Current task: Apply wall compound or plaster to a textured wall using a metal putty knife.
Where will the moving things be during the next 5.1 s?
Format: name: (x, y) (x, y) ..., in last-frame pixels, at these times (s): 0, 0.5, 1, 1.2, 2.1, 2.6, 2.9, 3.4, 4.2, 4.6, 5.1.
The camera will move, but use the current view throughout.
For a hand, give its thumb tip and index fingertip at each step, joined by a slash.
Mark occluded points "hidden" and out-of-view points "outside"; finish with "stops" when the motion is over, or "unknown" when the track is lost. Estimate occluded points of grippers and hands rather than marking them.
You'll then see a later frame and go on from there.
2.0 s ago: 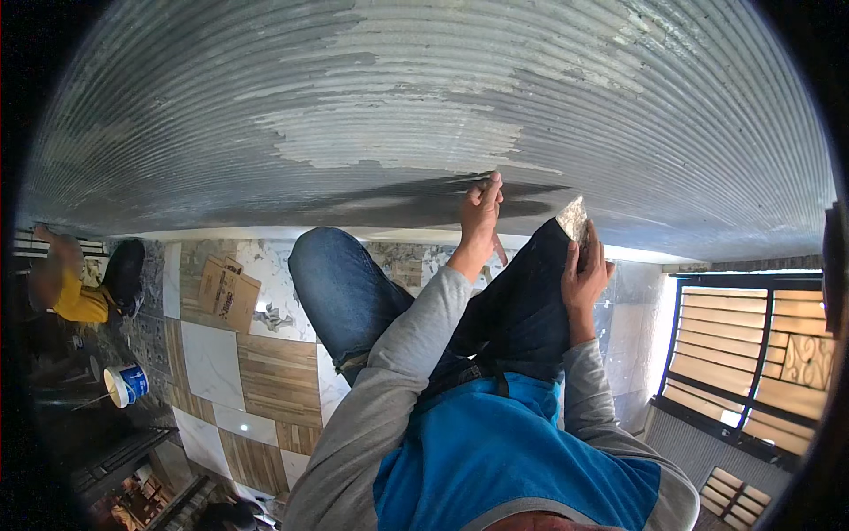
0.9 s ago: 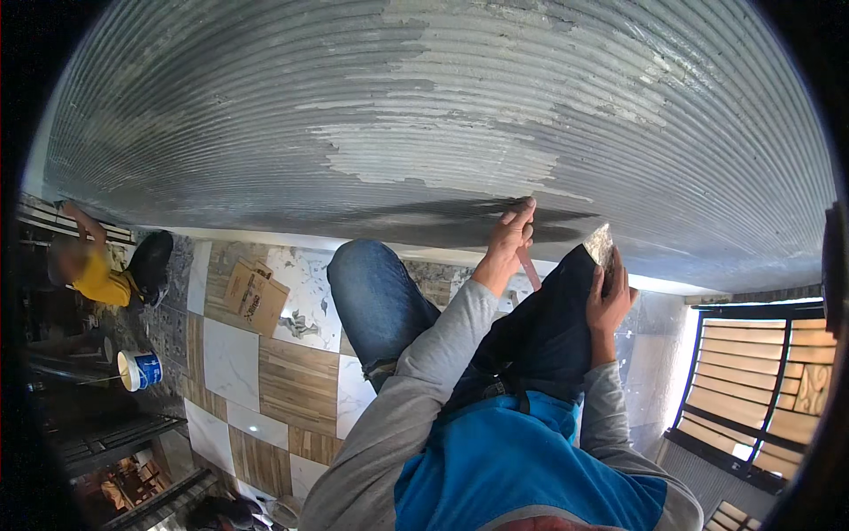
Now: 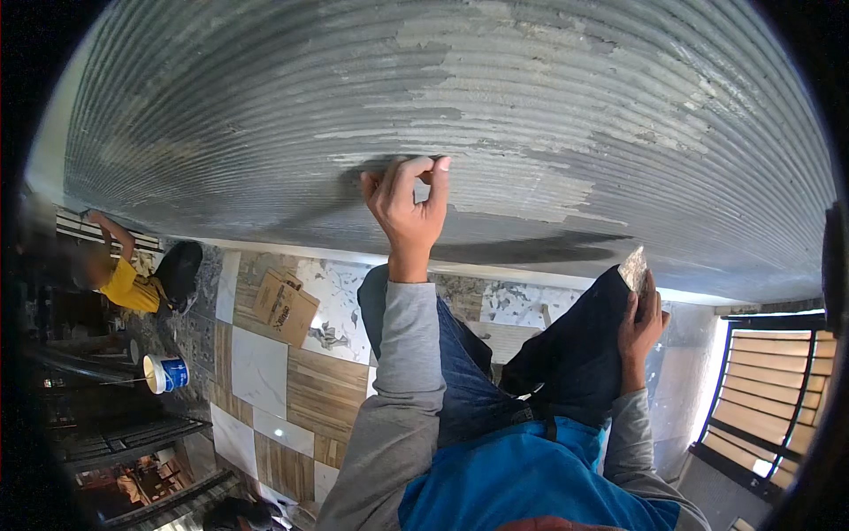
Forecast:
metal putty knife: (635, 276) (561, 220) (549, 200) (552, 196) (533, 189) (552, 195) (542, 189) (544, 193) (557, 202) (548, 194) (548, 193)
right hand: (633, 294)/(648, 274) (553, 243)/(551, 216) (534, 214)/(534, 201) (537, 210)/(540, 213) (521, 206)/(527, 212) (545, 214)/(545, 216) (536, 208)/(539, 212) (530, 210)/(533, 215) (547, 220)/(543, 218) (536, 211)/(535, 208) (536, 214)/(534, 211)

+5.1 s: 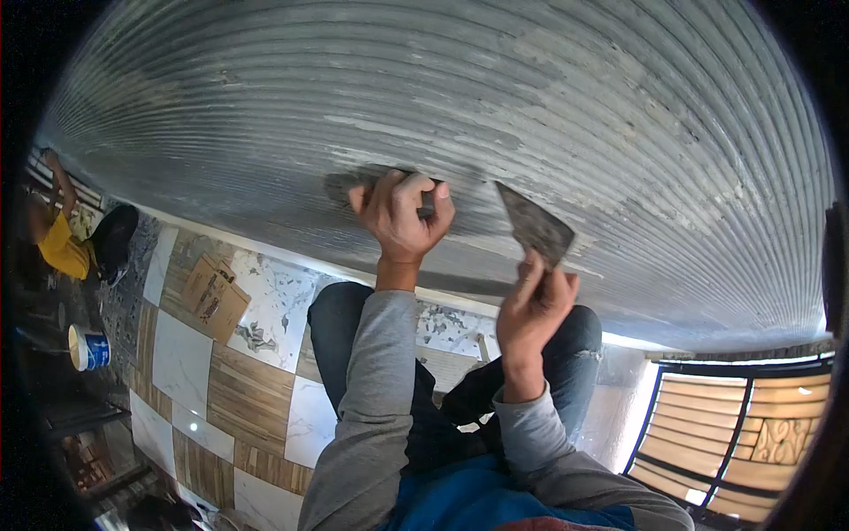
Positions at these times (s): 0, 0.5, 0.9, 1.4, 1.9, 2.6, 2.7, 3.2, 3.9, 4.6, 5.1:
metal putty knife: (543, 236) (542, 239) (545, 239) (529, 230) (535, 233) (534, 234) (533, 237) (541, 231) (526, 223) (506, 224) (515, 222)
right hand: (526, 255)/(525, 251) (529, 255)/(525, 256) (525, 253)/(524, 254) (524, 250)/(523, 254) (524, 252)/(525, 252) (522, 253)/(520, 252) (521, 253)/(519, 253) (522, 247)/(522, 251) (510, 242)/(511, 242) (497, 243)/(497, 245) (499, 243)/(502, 241)

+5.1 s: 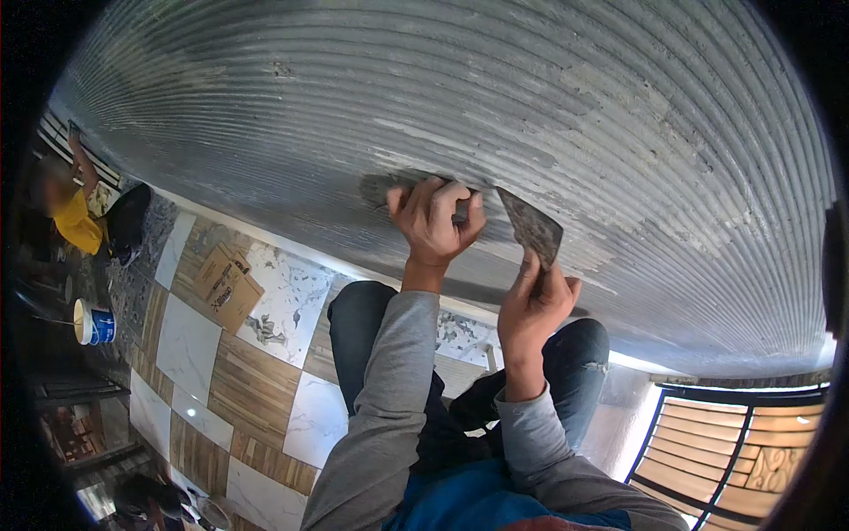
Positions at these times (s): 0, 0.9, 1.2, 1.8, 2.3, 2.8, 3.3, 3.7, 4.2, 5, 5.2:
metal putty knife: (539, 235) (521, 231) (526, 236) (515, 232) (552, 275) (583, 323) (559, 318) (577, 298) (562, 257) (563, 256) (555, 252)
left hand: (478, 189)/(463, 192) (476, 190)/(460, 193) (477, 189)/(461, 191) (473, 190)/(457, 193) (481, 198)/(453, 194) (474, 188)/(450, 187) (453, 173)/(437, 178) (469, 203)/(458, 189) (528, 244)/(508, 196) (526, 238)/(516, 196) (525, 236)/(512, 194)
right hand: (522, 254)/(525, 252) (511, 249)/(516, 244) (511, 252)/(514, 247) (504, 249)/(506, 239) (541, 287)/(539, 287) (580, 335)/(575, 325) (555, 333)/(550, 337) (562, 319)/(562, 319) (556, 276)/(565, 263) stops

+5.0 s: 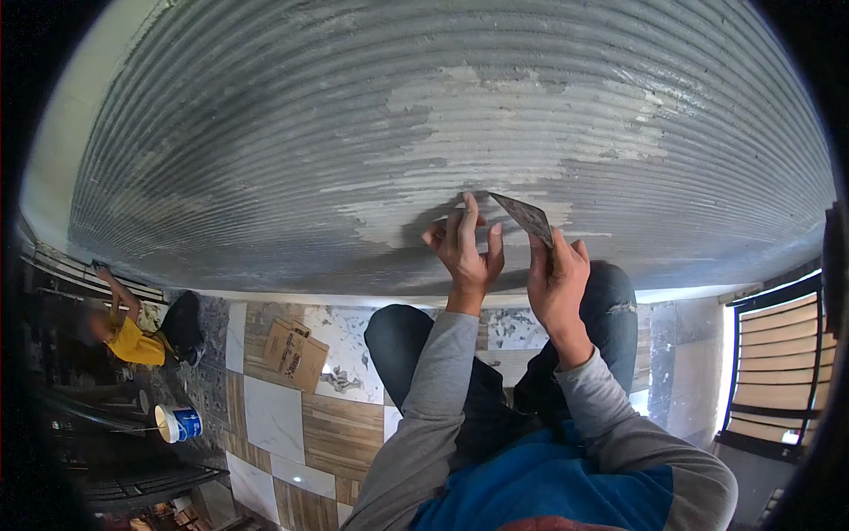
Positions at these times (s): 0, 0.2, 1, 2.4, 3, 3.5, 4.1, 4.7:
metal putty knife: (533, 223) (525, 223) (526, 222) (533, 227) (538, 223) (524, 219) (484, 216) (560, 218)
left hand: (497, 222)/(468, 192) (495, 221)/(464, 191) (495, 230)/(461, 193) (497, 229)/(459, 194) (495, 229)/(458, 196) (487, 222)/(461, 199) (458, 205)/(442, 214) (469, 201)/(450, 213)
right hand: (533, 243)/(534, 229) (530, 243)/(532, 230) (529, 239)/(528, 224) (530, 246)/(532, 232) (533, 243)/(538, 233) (532, 239)/(533, 226) (498, 239)/(495, 224) (547, 238)/(547, 231)

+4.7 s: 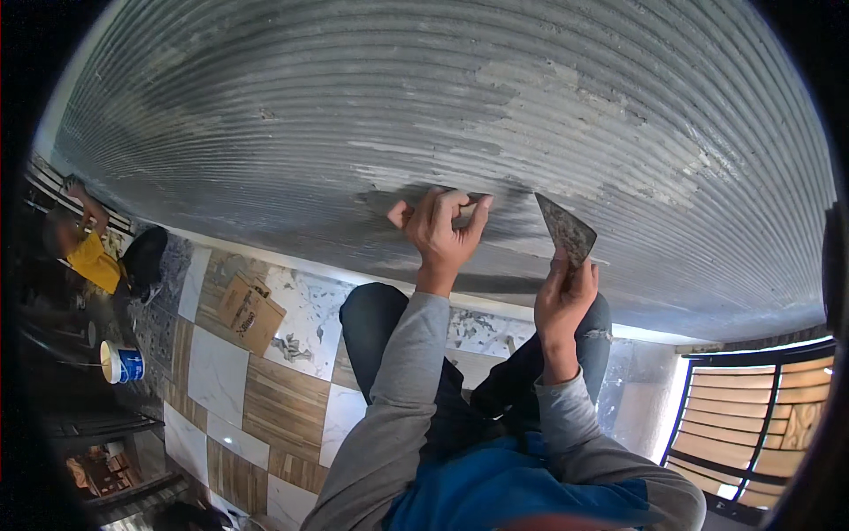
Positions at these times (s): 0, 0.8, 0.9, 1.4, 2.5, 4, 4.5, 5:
metal putty knife: (572, 236) (556, 225) (561, 228) (547, 219) (508, 204) (544, 218) (547, 217) (559, 283)
left hand: (488, 196)/(467, 203) (485, 196)/(465, 203) (485, 196)/(465, 203) (487, 196)/(465, 204) (479, 195)/(460, 200) (478, 195)/(461, 203) (479, 195)/(461, 204) (495, 220)/(482, 234)
right hand: (554, 251)/(556, 245) (550, 244)/(553, 241) (553, 246)/(555, 243) (545, 240)/(547, 236) (512, 233)/(521, 222) (536, 241)/(541, 234) (537, 239)/(540, 233) (562, 305)/(567, 272)

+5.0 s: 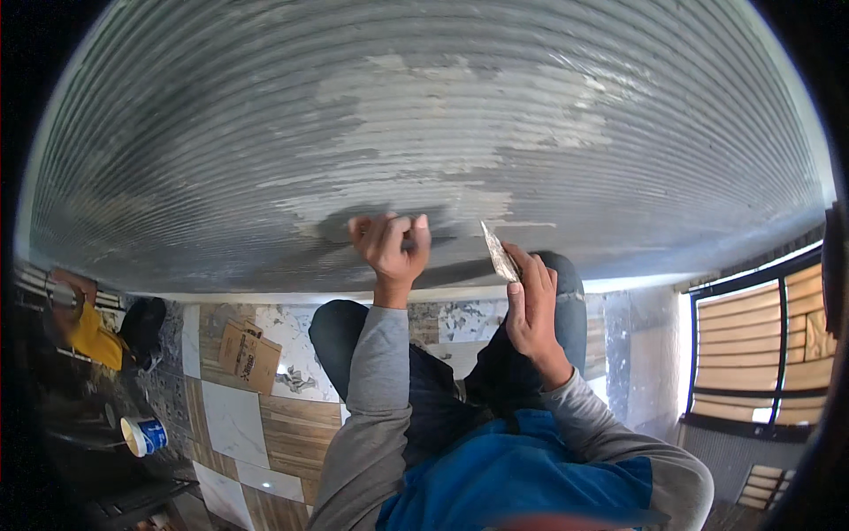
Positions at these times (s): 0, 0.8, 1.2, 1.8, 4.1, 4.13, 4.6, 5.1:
metal putty knife: (503, 259) (549, 295) stops
left hand: (423, 214)/(414, 230) (468, 220)/(467, 215) (469, 222)/(474, 219) (465, 224)/(461, 227) (482, 237)/(478, 234) stops
right hand: (510, 280)/(509, 246) (549, 310)/(562, 290) stops

